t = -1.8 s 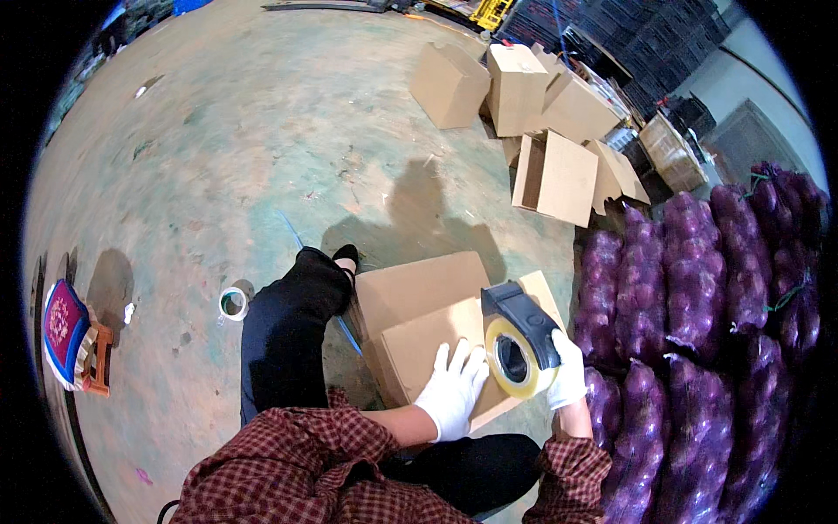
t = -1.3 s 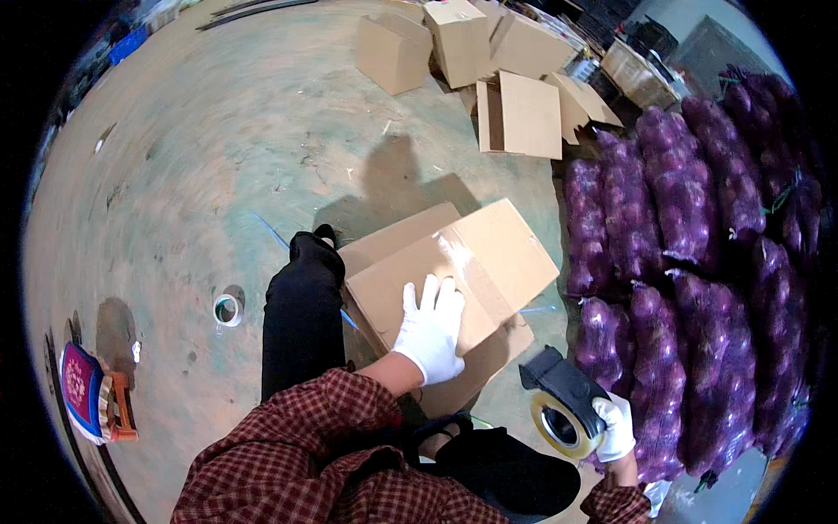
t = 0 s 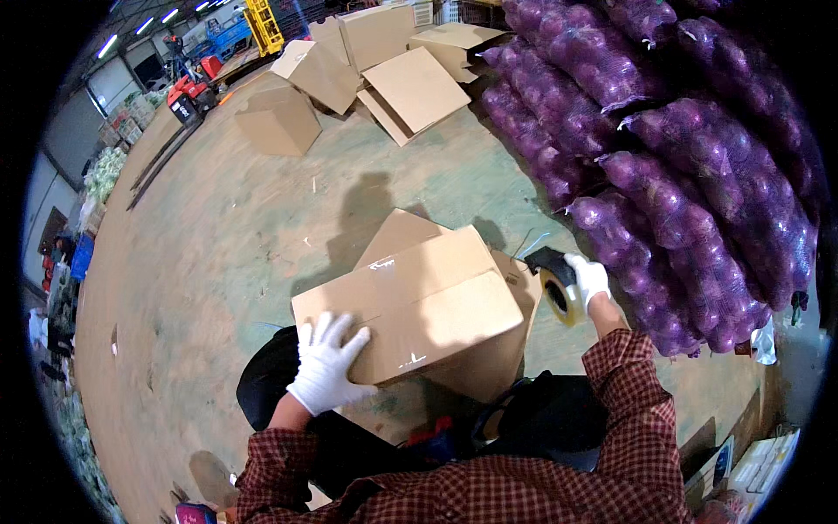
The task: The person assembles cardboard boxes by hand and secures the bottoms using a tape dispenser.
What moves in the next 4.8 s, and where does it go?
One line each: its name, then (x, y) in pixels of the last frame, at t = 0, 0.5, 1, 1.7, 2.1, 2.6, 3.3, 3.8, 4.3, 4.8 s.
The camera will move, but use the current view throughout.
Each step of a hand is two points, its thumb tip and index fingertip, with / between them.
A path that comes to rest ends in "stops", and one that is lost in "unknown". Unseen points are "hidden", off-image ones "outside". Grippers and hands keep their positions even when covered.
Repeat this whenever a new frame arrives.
tape dispenser: (557, 283) (556, 265) (527, 283) (480, 283) (481, 284) (474, 282) (640, 314) (592, 318) (598, 340) (524, 294)
brown cardboard box: (409, 308) (437, 304) (430, 317) (430, 317) (428, 322) (434, 316) (435, 305) (448, 303) (434, 294) (388, 285)
left hand: (366, 384)/(353, 328) (370, 286)/(342, 257) (442, 269)/(455, 275) (321, 259)/(318, 270) (374, 282)/(375, 296) (360, 283)/(354, 273) (403, 323)/(382, 270) (416, 330)/(417, 282) (557, 351)/(551, 342) (407, 231)/(404, 209)
right hand: (563, 257)/(562, 268) (608, 242)/(569, 238) (564, 267)/(538, 269) (475, 259)/(484, 270) (471, 254)/(485, 266) (458, 251)/(470, 260) (653, 302)/(658, 302) (592, 305)/(602, 304) (587, 314)/(596, 314) (523, 302)/(539, 302)

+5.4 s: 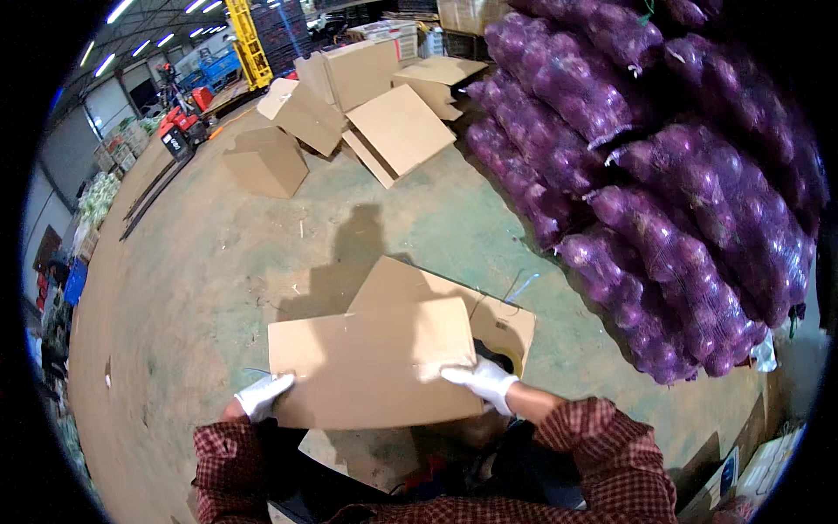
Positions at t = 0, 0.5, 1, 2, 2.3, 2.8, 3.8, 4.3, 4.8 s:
brown cardboard box: (373, 364) (352, 90) (348, 82) stops
brown cardboard box: (439, 295) (439, 295) (426, 350) (421, 348) (419, 332) (299, 323) (434, 326) (420, 281) (426, 323)
left hand: (294, 377)/(302, 373) (278, 219)/(248, 203) (413, 410)/(410, 410) (412, 398)/(407, 402) (403, 371)/(400, 376) (347, 350)/(344, 355) outside outside/(329, 486) (394, 350)/(386, 346)
right hand: (443, 372)/(444, 354) (433, 194)/(432, 161) (478, 390)/(498, 376) (490, 396)/(505, 376) (484, 375)/(504, 369) (424, 320)/(435, 294) (471, 295)/(469, 260) (445, 300)/(447, 263) (449, 315)/(464, 270)

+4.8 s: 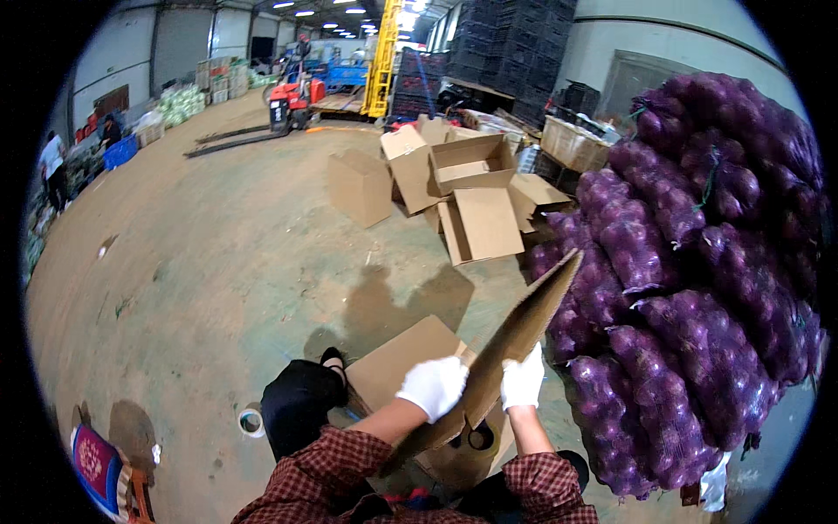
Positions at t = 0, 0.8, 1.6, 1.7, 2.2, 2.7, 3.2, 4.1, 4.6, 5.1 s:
brown cardboard box: (495, 360) (445, 358) (429, 338) (431, 341) (427, 335) (427, 335) (434, 348) (443, 364) (448, 360) (437, 361)
left hand: (464, 371)/(450, 369) (458, 285)/(451, 273) (366, 342)/(361, 333) (401, 350)/(377, 335) (426, 387)/(406, 381) (410, 350)/(419, 305) (407, 341)/(414, 330) (411, 396)/(414, 371) (421, 399)/(421, 371) (418, 405)/(419, 376)
right hand: (509, 362)/(530, 337) (542, 352)/(550, 348) (509, 352)/(510, 352) (486, 362)/(495, 362) (479, 353)/(483, 351) (454, 359)/(478, 334) (448, 364)/(471, 341) (473, 350)/(492, 337) (485, 422)/(496, 426) (473, 438)/(485, 441)

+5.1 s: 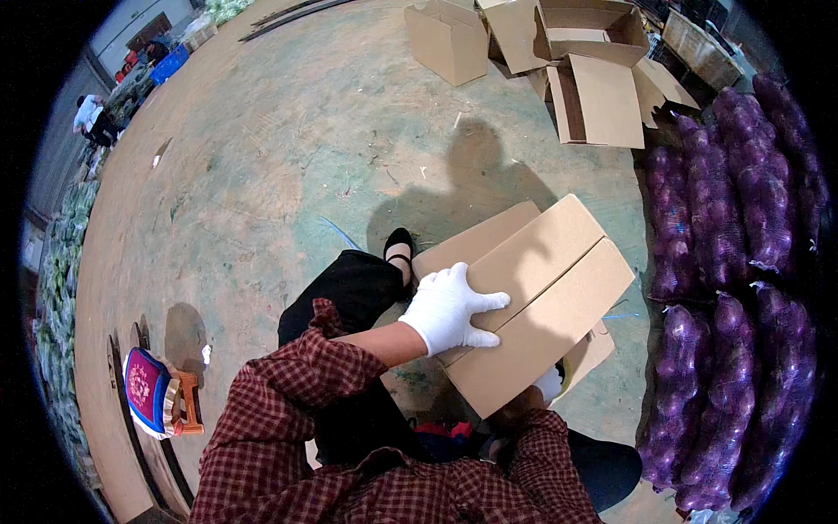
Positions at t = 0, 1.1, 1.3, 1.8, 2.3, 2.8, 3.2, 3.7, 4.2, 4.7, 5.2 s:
tape dispenser: (559, 373) (603, 351) (610, 361) (616, 385) (649, 358) (601, 336) (599, 337) (597, 334) (598, 342) stops
brown cardboard box: (526, 301) (544, 327) (545, 337) (560, 362) (562, 356) (552, 363) (532, 368) (532, 368) (532, 368) (546, 360) (538, 349)
left hand: (487, 343)/(498, 301) (525, 357)/(530, 308) (528, 364)/(528, 315) (533, 388)/(537, 347) (534, 384)/(537, 356) (535, 390)/(541, 355) (543, 299)/(545, 300) (562, 275)/(562, 283) (502, 251)/(490, 255) (518, 304)/(503, 298) (577, 421)/(575, 382)
right hand: (542, 365)/(553, 371) (580, 338)/(585, 336) (590, 348)/(597, 346) (613, 389)/(620, 384) (677, 362)/(667, 359) (634, 329)/(625, 335) (640, 328)/(627, 328) (646, 328)/(629, 329) (639, 337)/(625, 335) (643, 338)/(628, 337) (642, 331)/(626, 331)

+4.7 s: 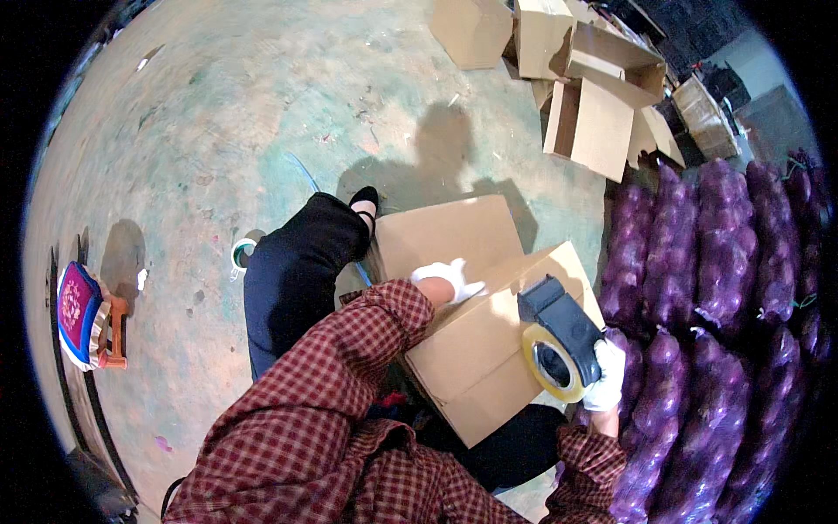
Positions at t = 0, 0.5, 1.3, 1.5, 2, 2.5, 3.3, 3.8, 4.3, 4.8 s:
tape dispenser: (560, 339) (559, 336) (575, 461) (555, 446) (525, 402) (581, 382) (600, 379) (573, 370) (557, 373) (553, 372)
brown cardboard box: (498, 347) (497, 334) (506, 324) (504, 323) (514, 328) (492, 334) (492, 342) (492, 342) (492, 342) (482, 339)
left hand: (476, 288)/(461, 279) (523, 411)/(527, 373) (497, 409)/(508, 363) (496, 409)/(505, 365) (487, 405)/(498, 368) (394, 379)/(444, 362) (569, 312)/(574, 299) (550, 319)/(545, 317) (439, 207)/(425, 208) (454, 260)/(438, 266)
right hand: (598, 346)/(583, 342) (598, 340)/(582, 336) (601, 466)/(593, 476) (578, 448)/(574, 457) (541, 384)/(537, 393) (601, 381)/(588, 391) (642, 402)/(631, 378) (615, 400)/(593, 381) (589, 371)/(581, 374) (585, 364)/(578, 372)

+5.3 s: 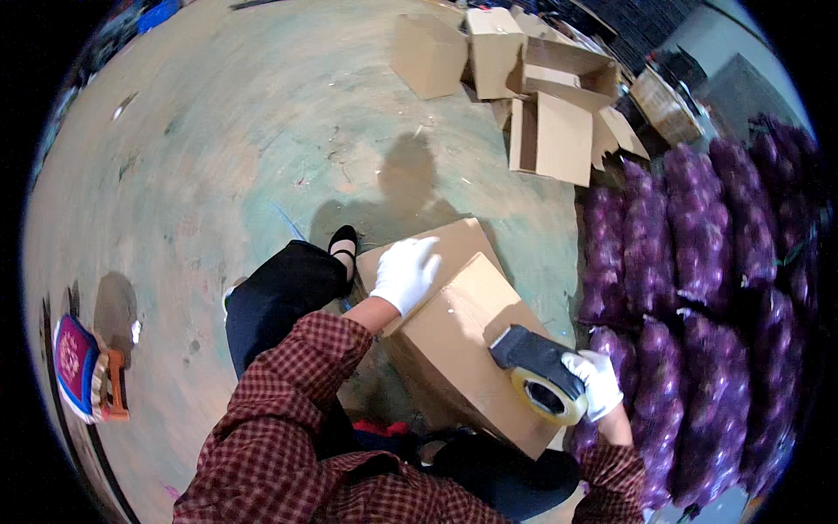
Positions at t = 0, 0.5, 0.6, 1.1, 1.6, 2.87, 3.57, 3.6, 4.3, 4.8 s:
tape dispenser: (540, 373) (587, 424) (593, 442) (570, 441) (567, 434) (504, 367) stops
brown cardboard box: (469, 354) (494, 354) (496, 358) (502, 364) (477, 348) (426, 300) (551, 202) (597, 133) (665, 109) (665, 109)
left hand: (441, 277)/(437, 255) (464, 367)/(484, 311) (462, 368)/(483, 309) (435, 368)/(469, 330) (521, 439)/(518, 428) (400, 216)/(379, 221) (461, 136)/(464, 85) (485, 56)/(473, 18) (393, 351)/(380, 344) (386, 343)/(374, 345)
right hand: (564, 359)/(559, 365) (601, 430)/(599, 431) (608, 448)/(607, 449) (569, 433)/(574, 436) (557, 414)/(561, 419) (499, 353)/(519, 347) (631, 345)/(658, 328) (675, 304)/(694, 297) (474, 377)/(486, 378) (464, 384)/(483, 380)

